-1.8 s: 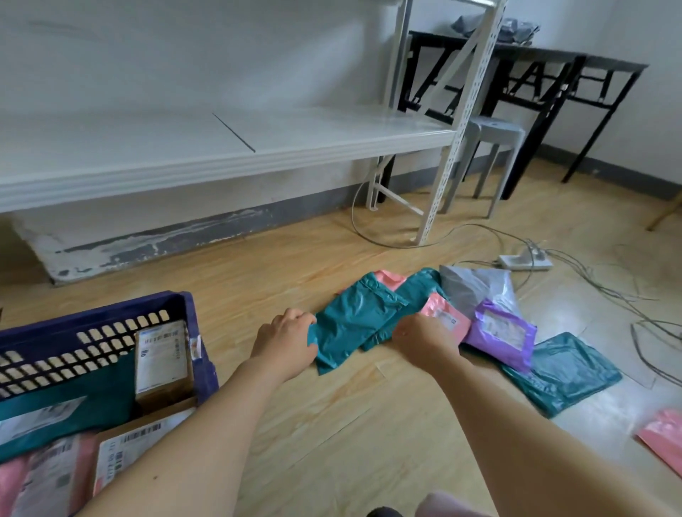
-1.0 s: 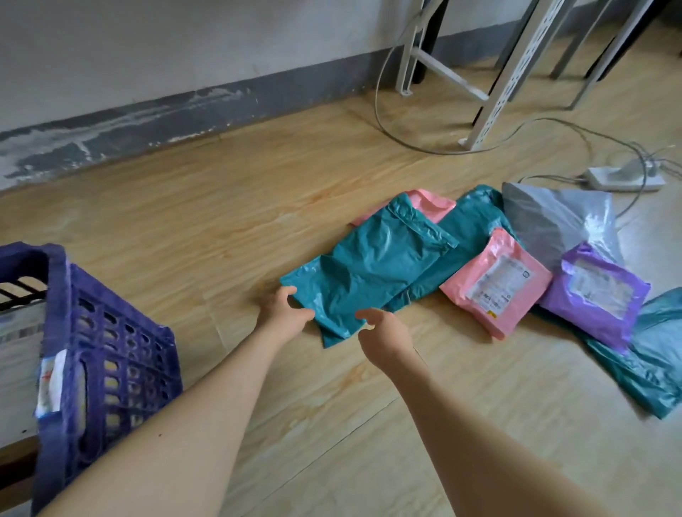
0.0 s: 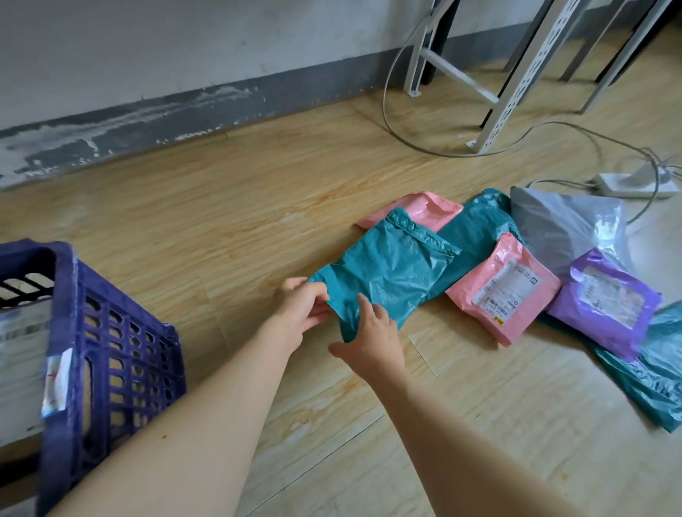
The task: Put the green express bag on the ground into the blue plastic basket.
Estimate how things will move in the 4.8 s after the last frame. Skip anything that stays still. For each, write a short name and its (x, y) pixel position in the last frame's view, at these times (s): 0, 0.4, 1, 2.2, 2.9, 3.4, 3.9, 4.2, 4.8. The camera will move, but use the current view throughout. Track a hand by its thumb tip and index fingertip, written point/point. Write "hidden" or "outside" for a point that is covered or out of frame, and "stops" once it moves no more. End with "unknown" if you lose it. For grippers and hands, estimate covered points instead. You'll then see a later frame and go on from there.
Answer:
green express bag: (388, 272) (371, 277) (280, 265) outside outside outside outside outside outside
left hand: (325, 300)/(316, 283) (303, 272)/(312, 289) (52, 377)/(109, 389) unknown
right hand: (332, 344)/(361, 292) (372, 313)/(358, 285) (480, 353)/(424, 261) outside outside outside outside outside outside

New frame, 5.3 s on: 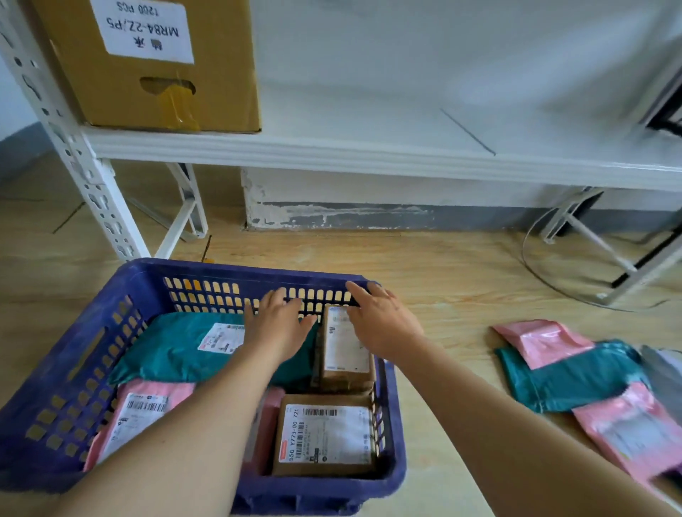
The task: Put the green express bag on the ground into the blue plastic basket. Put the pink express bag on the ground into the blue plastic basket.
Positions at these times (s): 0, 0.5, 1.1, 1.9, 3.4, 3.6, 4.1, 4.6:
pink express bag with yellow-marked label: (631, 433) (631, 433) (631, 433) (631, 433) (610, 424) (620, 437) (605, 410) (554, 358)
left hand: (314, 310)/(301, 294) (502, 326)/(481, 322) (599, 393)/(584, 363) (628, 434)/(621, 405) (616, 417)/(614, 389) (632, 409)/(639, 367) (602, 395)/(606, 378) (541, 351)/(513, 341)
right hand: (352, 305)/(345, 279) (534, 342)/(525, 312) (662, 421)/(662, 447) outside (652, 459)/(660, 457) (678, 453)/(674, 439) outside/(658, 406) (644, 384)/(628, 395)

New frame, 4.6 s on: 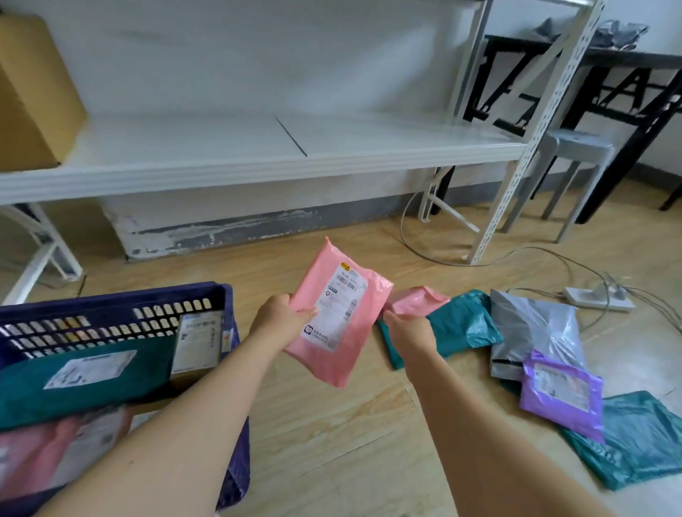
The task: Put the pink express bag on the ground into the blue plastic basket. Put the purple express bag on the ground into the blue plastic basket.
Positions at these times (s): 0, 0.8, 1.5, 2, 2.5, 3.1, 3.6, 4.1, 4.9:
pink express bag with yellow-marked label: (337, 311) (139, 332) outside outside outside outside outside stops
left hand: (315, 307)/(302, 306) (129, 334)/(125, 333) outside outside outside/(2, 434) (13, 495)/outside (45, 419)/(32, 377) (140, 363)/(142, 328) (296, 331)/(298, 282)
right hand: (385, 313)/(378, 324) (188, 331)/(186, 328) (24, 421)/outside outside/(16, 481) (26, 480)/(22, 456) (52, 445)/(44, 439) (77, 388)/(65, 369) (170, 353)/(167, 329) (341, 338)/(339, 305)

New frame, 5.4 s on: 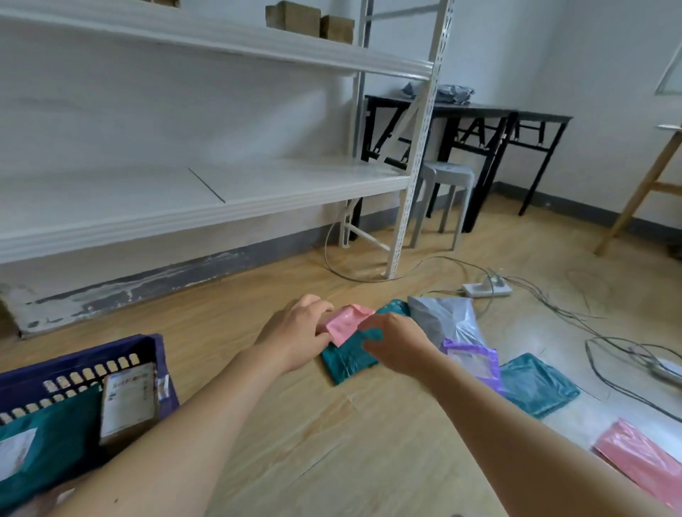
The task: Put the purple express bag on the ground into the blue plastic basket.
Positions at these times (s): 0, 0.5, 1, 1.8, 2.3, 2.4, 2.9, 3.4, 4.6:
purple express bag: (474, 364) (474, 364) (474, 364) (474, 364) (474, 364) (470, 368) (462, 372) (405, 366) (107, 376)
left hand: (333, 328)/(336, 302) (411, 344)/(414, 322) (411, 362)/(414, 346) (405, 366)/(405, 351) (411, 371)/(411, 357) (409, 371)/(408, 358) (399, 375)/(397, 362) (365, 362)/(361, 345) (63, 360)/(77, 370)
right hand: (364, 334)/(356, 324) (441, 358)/(432, 355) (449, 386)/(443, 381) (435, 394)/(435, 384) (435, 411)/(432, 396) (433, 409)/(435, 394) (426, 401)/(435, 399) (408, 349)/(410, 358) (143, 306)/(139, 304)

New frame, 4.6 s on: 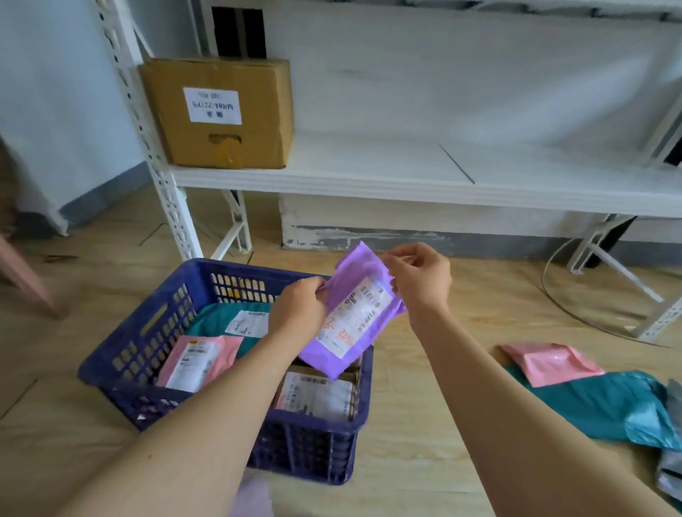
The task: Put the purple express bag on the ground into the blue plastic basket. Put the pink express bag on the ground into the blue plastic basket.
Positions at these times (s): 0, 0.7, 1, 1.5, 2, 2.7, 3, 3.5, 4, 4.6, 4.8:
purple express bag: (352, 310) (250, 319) (242, 343) (249, 365) (249, 374) (252, 373) (245, 371) stops
left hand: (323, 281)/(326, 293) (221, 317)/(224, 324) (223, 337)/(210, 319) (241, 385)/(242, 352) (221, 376)/(241, 342) (242, 363)/(244, 350) (284, 331)/(282, 318) (408, 318)/(407, 308) (458, 339)/(463, 326) (507, 391)/(509, 374) (515, 394)/(517, 374)
right hand: (387, 261)/(388, 259) (285, 334)/(280, 329) (277, 354)/(264, 355) (269, 359)/(261, 348) (249, 375)/(253, 350) (267, 341)/(270, 349) (308, 316)/(305, 312) (436, 329)/(429, 319) (512, 366)/(501, 354) (564, 426)/(552, 413) (560, 428)/(548, 415)

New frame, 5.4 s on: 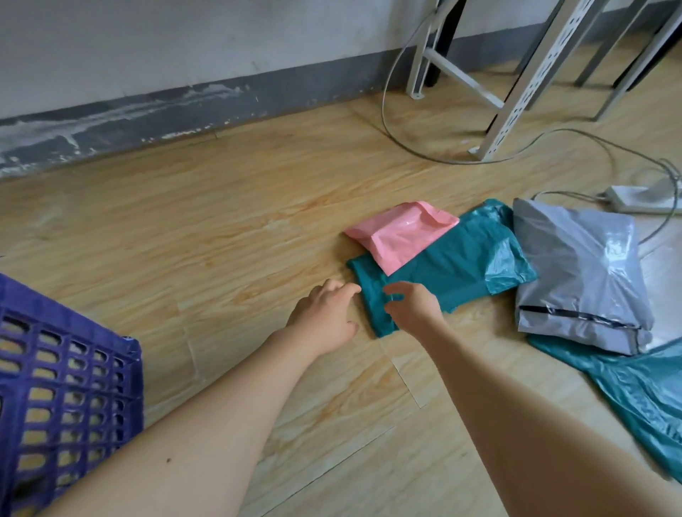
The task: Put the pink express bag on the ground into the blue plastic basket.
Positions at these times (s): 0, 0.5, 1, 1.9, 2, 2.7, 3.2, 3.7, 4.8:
small pink express bag: (402, 233) (401, 232) (395, 242) (257, 252) (221, 252) outside outside outside hidden
left hand: (358, 318)/(361, 280) (334, 283)/(337, 258) (328, 280)/(326, 242) (169, 295)/(163, 272) (92, 311)/(99, 283) unknown
right hand: (393, 302)/(384, 285) (385, 253)/(391, 258) (382, 246)/(386, 251) (372, 293)/(371, 297) (348, 316)/(330, 312) outside outside outside unknown

